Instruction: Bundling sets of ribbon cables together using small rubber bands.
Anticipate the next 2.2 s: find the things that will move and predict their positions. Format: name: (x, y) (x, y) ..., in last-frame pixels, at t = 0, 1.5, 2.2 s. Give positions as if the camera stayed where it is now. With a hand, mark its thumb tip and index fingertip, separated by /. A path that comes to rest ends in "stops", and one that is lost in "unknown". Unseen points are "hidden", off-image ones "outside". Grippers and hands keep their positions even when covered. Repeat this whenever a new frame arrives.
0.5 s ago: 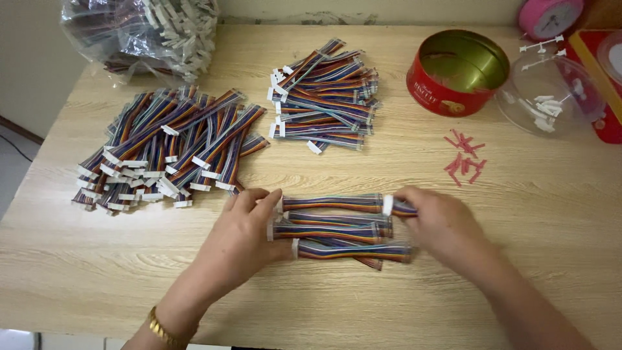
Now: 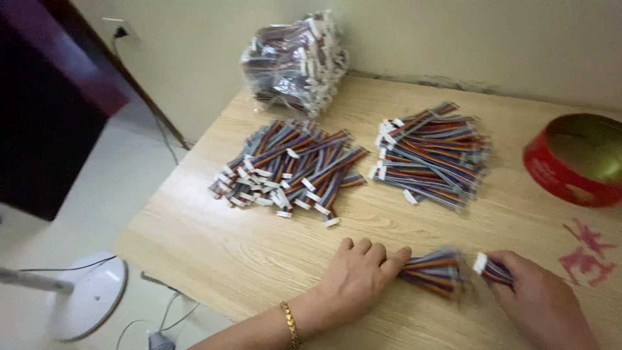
bunch of rainbow ribbon cables: (426, 272) (403, 171) (422, 179)
folded ribbon cable with white connector: (494, 269) (590, 258) (571, 265)
left hand: (385, 273)/(404, 249) (372, 133)/(378, 122) (396, 234)/(398, 227)
right hand: (487, 281)/(490, 263) (570, 267)/(587, 245) (547, 269)/(571, 267)

